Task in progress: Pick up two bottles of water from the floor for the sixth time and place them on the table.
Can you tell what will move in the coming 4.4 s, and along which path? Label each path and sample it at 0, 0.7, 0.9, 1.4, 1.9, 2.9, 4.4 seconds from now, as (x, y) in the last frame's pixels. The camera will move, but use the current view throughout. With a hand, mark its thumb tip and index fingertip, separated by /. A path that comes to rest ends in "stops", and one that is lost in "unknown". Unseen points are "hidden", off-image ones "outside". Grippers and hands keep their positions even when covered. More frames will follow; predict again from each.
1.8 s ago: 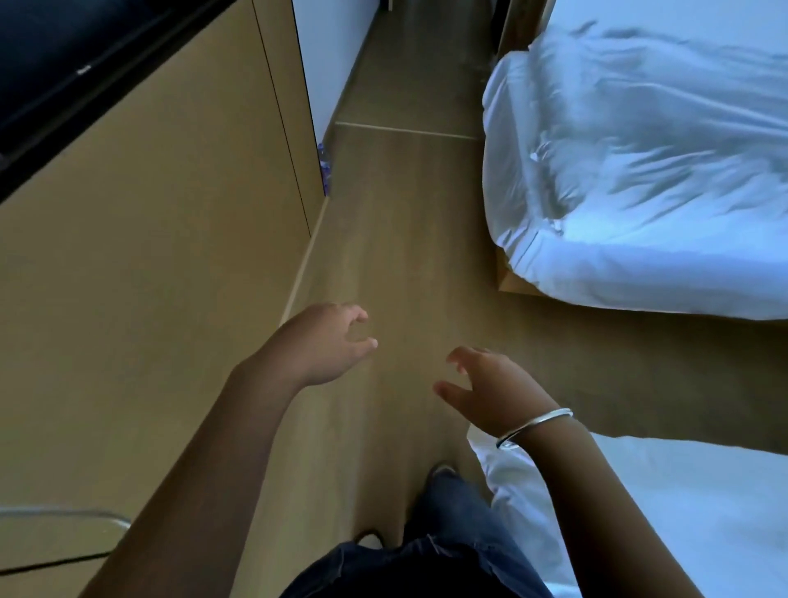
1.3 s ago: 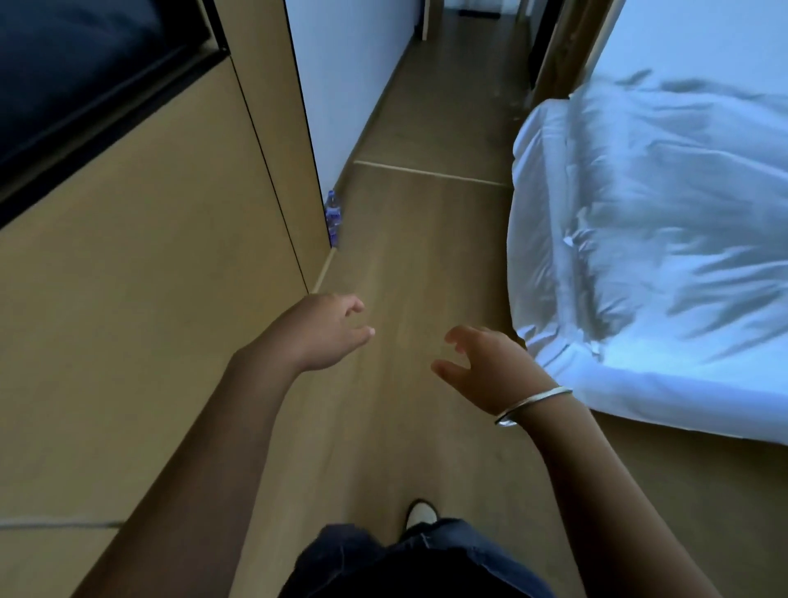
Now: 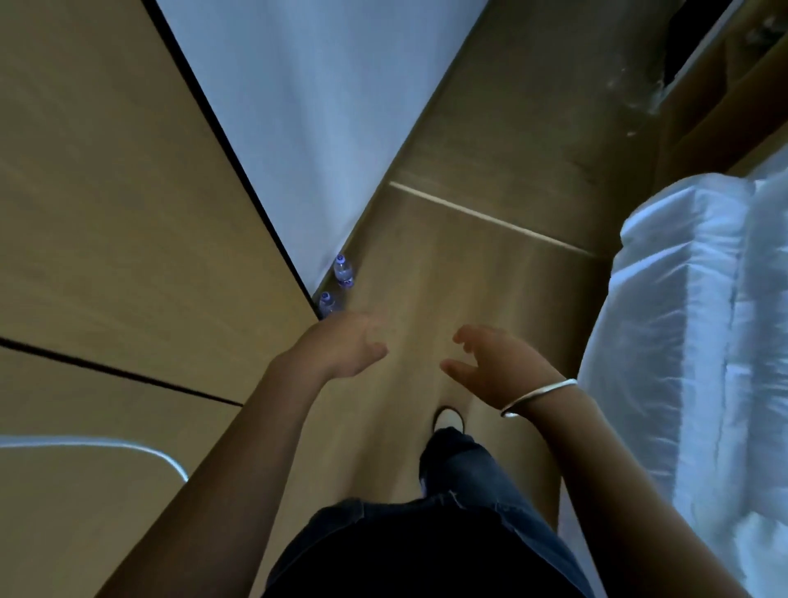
clear water bottle with blue cap: (326, 305) (326, 305) (326, 305) (326, 305) (327, 305) (359, 267) outside
clear water bottle with blue cap: (343, 271) (343, 271) (343, 271) (343, 271) (343, 271) (371, 234) outside
left hand: (386, 344)/(378, 333) (386, 184)/(370, 189) (375, 156)/(363, 165) (359, 214)/(351, 222) (339, 287)/(322, 302) (357, 247)/(340, 261) outside
right hand: (437, 358)/(447, 332) (407, 161)/(407, 160) (392, 134)/(397, 142) (368, 200)/(369, 202) (347, 265)/(343, 254) (365, 220)/(356, 222) outside

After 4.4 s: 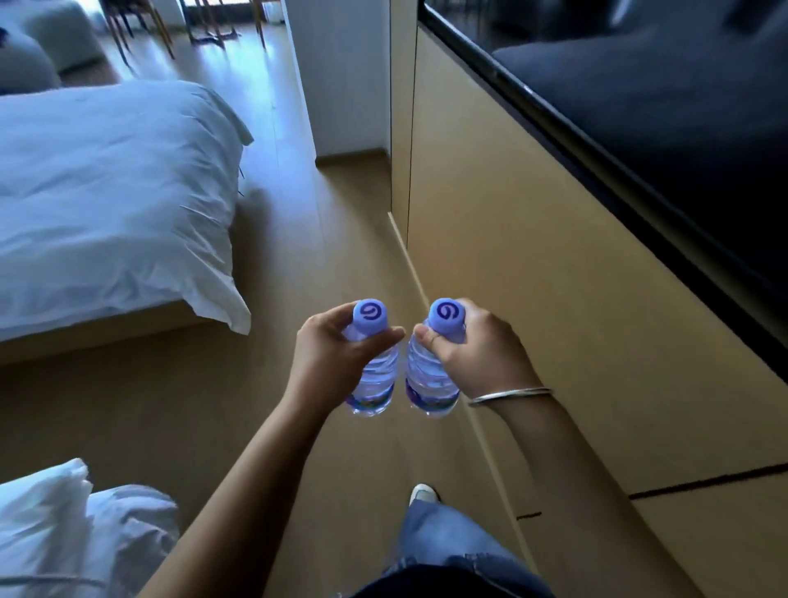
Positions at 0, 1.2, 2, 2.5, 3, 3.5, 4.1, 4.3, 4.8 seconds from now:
clear water bottle with blue cap: (371, 361) (301, 104) (284, 33) (256, 16) outside outside outside outside outside
clear water bottle with blue cap: (435, 361) (328, 87) (302, 17) (271, 3) outside outside outside outside outside
left hand: (405, 329)/(388, 330) (313, 74)/(306, 72) (289, 14)/(284, 2) outside outside outside outside outside outside
right hand: (413, 321)/(431, 321) (318, 76)/(326, 81) (292, 10)/(299, 15) outside/(268, 2) outside outside outside outside outside

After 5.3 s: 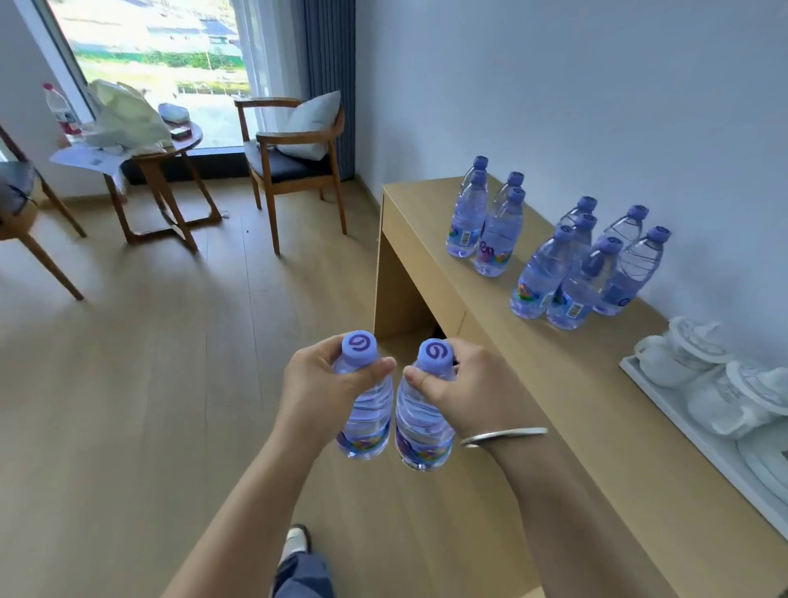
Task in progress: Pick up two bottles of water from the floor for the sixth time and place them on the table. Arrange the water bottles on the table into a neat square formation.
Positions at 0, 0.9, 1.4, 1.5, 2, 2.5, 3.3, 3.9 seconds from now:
clear water bottle with blue cap: (364, 399) (354, 174) (418, 143) (428, 138) (449, 148) (452, 151) (470, 74) (469, 71)
clear water bottle with blue cap: (426, 407) (389, 164) (431, 140) (438, 139) (460, 149) (468, 164) (470, 151) (470, 151)
left hand: (394, 360)/(381, 357) (371, 155)/(368, 153) (433, 129)/(428, 125) (442, 129)/(433, 121) (461, 138)/(462, 134) (463, 148)/(465, 136) (485, 37)/(484, 37) (460, 41)/(495, 47)
right hand: (405, 363)/(426, 367) (392, 152)/(402, 159) (440, 134)/(447, 142) (446, 134)/(452, 140) (471, 143)/(478, 150) (484, 160)/(490, 161) (438, 92)/(470, 78) (442, 74)/(461, 76)

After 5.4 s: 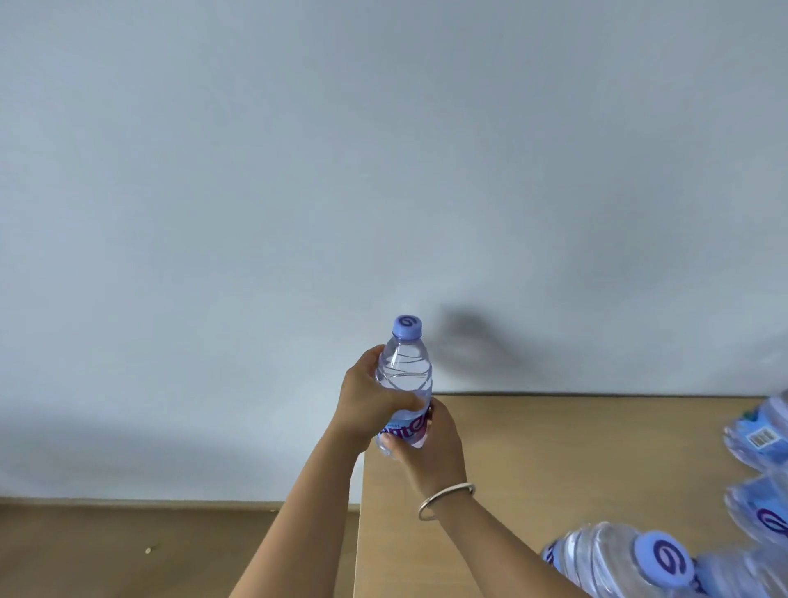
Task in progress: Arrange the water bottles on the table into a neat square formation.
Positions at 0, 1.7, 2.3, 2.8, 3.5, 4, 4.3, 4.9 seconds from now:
clear water bottle with blue cap: (404, 385) (387, 359) stops
clear water bottle with blue cap: outside outside hidden hidden (591, 540) outside (377, 513) (414, 524)

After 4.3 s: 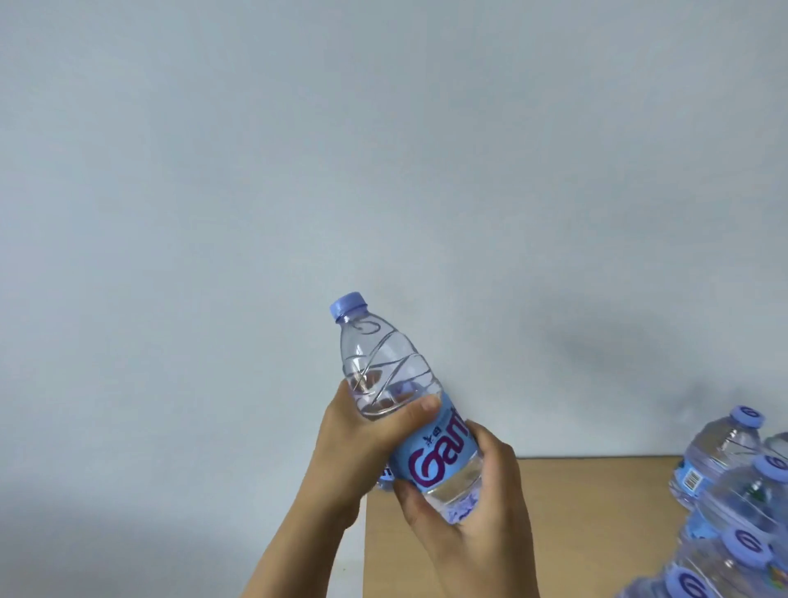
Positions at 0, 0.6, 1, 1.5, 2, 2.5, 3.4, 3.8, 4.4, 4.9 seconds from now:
clear water bottle with blue cap: (409, 411) (426, 408) (420, 407) (398, 478) (394, 472) (395, 471) (390, 465) stops
clear water bottle with blue cap: (665, 588) (665, 588) (665, 588) (665, 588) (665, 588) (665, 588) (665, 588) outside (514, 497) (443, 477)
left hand: (444, 414)/(432, 386) (433, 389)/(433, 370) (447, 404)/(423, 368) (422, 485)/(389, 449) (417, 478)/(384, 444) (418, 491)/(384, 446) outside/(595, 596) outside outside/(506, 569) outside/(447, 544)
right hand: (373, 502)/(434, 419) (399, 524)/(446, 420) (426, 485)/(435, 428) (390, 535)/(405, 507) (387, 522)/(400, 497) (387, 519)/(402, 490) (624, 559)/(655, 513) (629, 566)/(658, 565) (497, 413)/(529, 391) (410, 426)/(429, 394)

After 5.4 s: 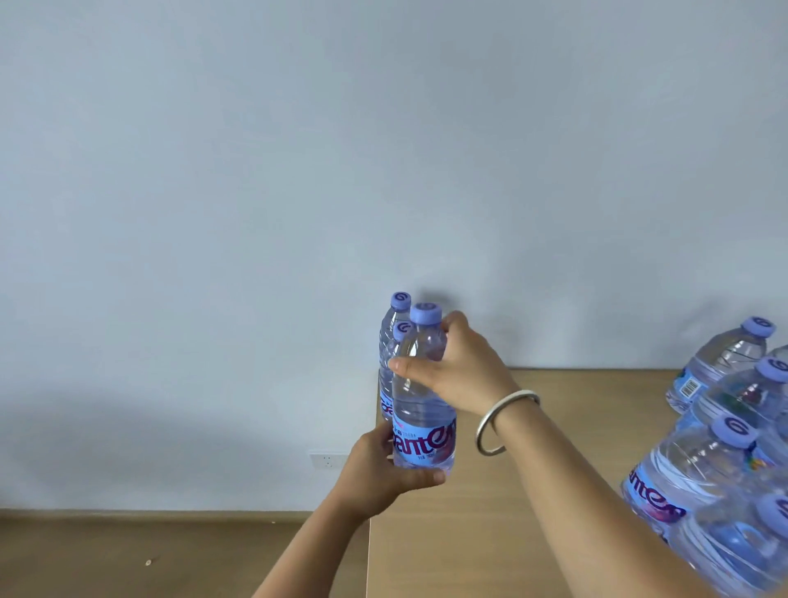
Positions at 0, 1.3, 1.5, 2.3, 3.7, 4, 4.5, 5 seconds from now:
clear water bottle with blue cap: (424, 392) (404, 415) (405, 412) stops
clear water bottle with blue cap: (733, 543) (733, 543) (733, 543) (731, 550) (515, 439) (482, 465) (420, 473) (404, 464)
left hand: (441, 482)/(426, 437) (428, 469)/(402, 441) (428, 499)/(392, 458) outside/(626, 532) (543, 538)/(526, 514) (522, 565)/(485, 508) (449, 551)/(416, 493) (422, 526)/(397, 481)
right hand: (388, 360)/(422, 329) (383, 412)/(404, 377) (391, 426)/(413, 367) (702, 496)/(742, 512) (489, 392)/(489, 376) (450, 440)/(463, 424) (386, 479)/(401, 440) (371, 463)/(404, 438)

